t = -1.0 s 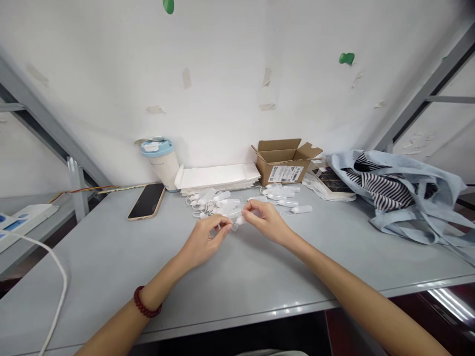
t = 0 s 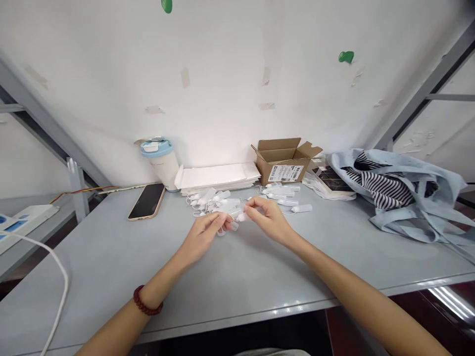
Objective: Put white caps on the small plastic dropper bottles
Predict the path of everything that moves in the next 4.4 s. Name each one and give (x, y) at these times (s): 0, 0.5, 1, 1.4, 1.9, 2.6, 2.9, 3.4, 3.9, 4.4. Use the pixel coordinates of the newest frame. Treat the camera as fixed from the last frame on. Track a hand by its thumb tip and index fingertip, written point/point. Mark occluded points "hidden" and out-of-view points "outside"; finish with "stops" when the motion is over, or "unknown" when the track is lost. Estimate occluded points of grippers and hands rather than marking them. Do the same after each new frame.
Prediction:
small translucent dropper bottle with white cap: (241, 217) (240, 221) (213, 213) (207, 209) hidden hidden hidden hidden hidden hidden
small translucent dropper bottle with white cap: (258, 199) (258, 199) (258, 199) (258, 199) (255, 201) (232, 208) (234, 209) (236, 212) (237, 212) (235, 216)
left hand: (227, 216)/(233, 226) (233, 224)/(234, 234) (216, 207)/(217, 217) (207, 201)/(210, 207) (205, 203)/(201, 191) (218, 212)/(223, 204) (219, 211)/(223, 210) (225, 215)/(228, 218) (225, 215)/(228, 217) (225, 219)/(228, 225)
right hand: (247, 207)/(248, 216) (243, 210)/(248, 222) (254, 196)/(252, 194) (273, 199)/(264, 196) (263, 205)/(256, 197) (244, 211)/(241, 206) (247, 206)/(241, 207) (246, 205)/(240, 210) (246, 206)/(241, 211) (243, 211)/(239, 214)

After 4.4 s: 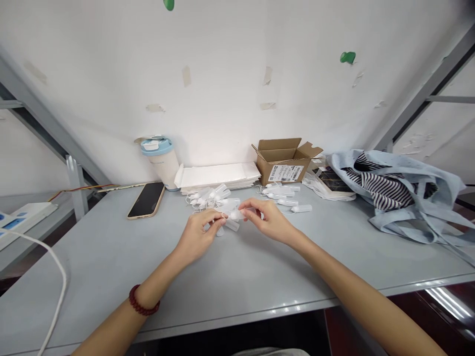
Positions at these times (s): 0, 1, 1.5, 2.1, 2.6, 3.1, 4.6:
left hand: (225, 218)/(228, 224) (224, 220)/(228, 223) (225, 222)/(227, 228) (226, 222)/(228, 231) (227, 219)/(228, 217) (226, 221)/(228, 228) (192, 196)/(191, 187)
right hand: (243, 211)/(239, 213) (241, 210)/(238, 215) (241, 213)/(237, 217) (241, 213)/(237, 215) (243, 207)/(240, 213) (240, 213)/(236, 218) (268, 192)/(261, 187)

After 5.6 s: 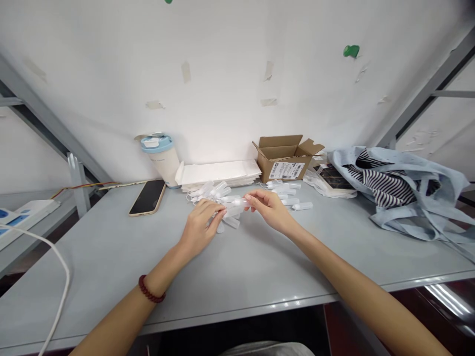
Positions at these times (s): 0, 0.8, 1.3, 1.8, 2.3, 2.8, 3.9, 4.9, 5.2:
small translucent dropper bottle with white cap: (239, 203) (238, 207) (238, 209) (237, 212) (236, 212) (237, 216) (240, 210) (209, 201) hidden
left hand: (223, 212)/(228, 212) (223, 212)/(228, 212) (224, 213)/(229, 214) (225, 218)/(230, 221) (226, 215)/(230, 216) (227, 218)/(232, 221) (228, 216)/(232, 214) (209, 202)/(212, 204) (199, 195)/(202, 194)
right hand: (246, 196)/(243, 203) (244, 200)/(243, 210) (243, 201)/(242, 210) (241, 205)/(241, 216) (240, 206)/(244, 220) (240, 208)/(244, 220) (244, 200)/(248, 212) (260, 194)/(258, 193) (304, 204)/(298, 202)

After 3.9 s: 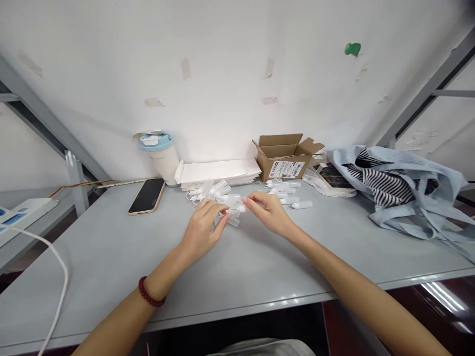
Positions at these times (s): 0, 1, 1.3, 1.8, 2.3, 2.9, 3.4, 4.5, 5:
small translucent dropper bottle with white cap: (240, 209) (209, 199) hidden hidden hidden hidden hidden hidden hidden
small translucent dropper bottle with white cap: (303, 205) (303, 205) (300, 204) (278, 197) (251, 206) (244, 210) (244, 215) (243, 219) (245, 221)
left hand: (228, 215)/(232, 213) (209, 201)/(211, 203) (199, 193)/(202, 192) (204, 198)/(208, 191) (223, 211)/(230, 197) (227, 215)/(234, 213) (229, 218)/(236, 216) (231, 221)/(236, 222) (230, 221)/(235, 223)
right hand: (244, 199)/(248, 211) (260, 193)/(258, 191) (304, 203)/(298, 201) (282, 207)/(284, 208) (254, 212)/(248, 215) (250, 216)/(255, 220) (248, 222)/(250, 227) (246, 227)/(252, 229) (248, 227)/(253, 229)

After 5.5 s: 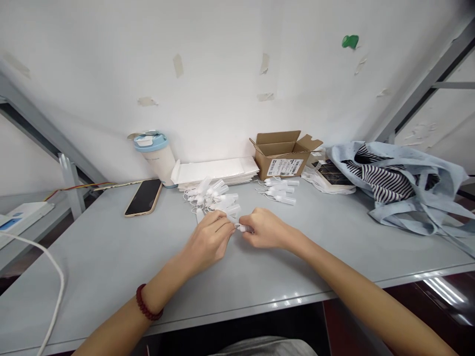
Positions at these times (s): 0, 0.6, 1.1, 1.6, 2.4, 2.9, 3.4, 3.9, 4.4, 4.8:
small translucent dropper bottle with white cap: (243, 227) (242, 216) (243, 217) (240, 228) (212, 205) hidden hidden hidden hidden hidden
small translucent dropper bottle with white cap: (286, 200) (286, 200) (286, 200) (286, 200) (286, 200) (284, 199) (284, 201) (253, 217) (250, 227) (248, 232)
left hand: (231, 230)/(238, 232) (227, 220)/(231, 218) (225, 218)/(227, 217) (227, 230)/(230, 235) (212, 208)/(215, 210) (211, 206)/(215, 201) (212, 208)/(217, 202) (227, 222)/(230, 217) (231, 227)/(234, 221) (230, 229)/(235, 222)
right hand: (249, 232)/(252, 237) (245, 224)/(250, 228) (241, 221)/(241, 221) (243, 232)/(248, 234) (256, 210)/(257, 213) (288, 202)/(282, 199) (286, 201)/(282, 202) (255, 221)/(251, 220) (252, 234)/(245, 232) (252, 238)/(243, 238)

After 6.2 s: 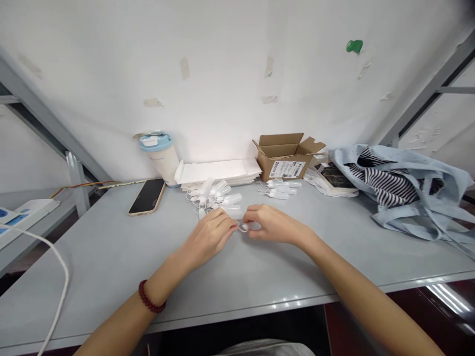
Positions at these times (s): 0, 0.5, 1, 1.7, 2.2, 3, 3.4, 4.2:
small translucent dropper bottle with white cap: (250, 226) (249, 226) (249, 227) (249, 222) (244, 212) (242, 218) (241, 219) (244, 212)
left hand: (235, 227)/(237, 229) (235, 228)/(237, 230) (235, 229)/(237, 232) (234, 226)/(236, 228) (228, 219)/(230, 214) (228, 222)/(230, 228) (229, 223)/(232, 228) (230, 220)/(233, 218)
right hand: (253, 231)/(250, 232) (252, 230)/(248, 231) (251, 231)/(246, 233) (247, 227)/(243, 223) (248, 217)/(243, 211) (244, 222)/(242, 218) (243, 224)/(241, 220) (247, 216)/(243, 212)

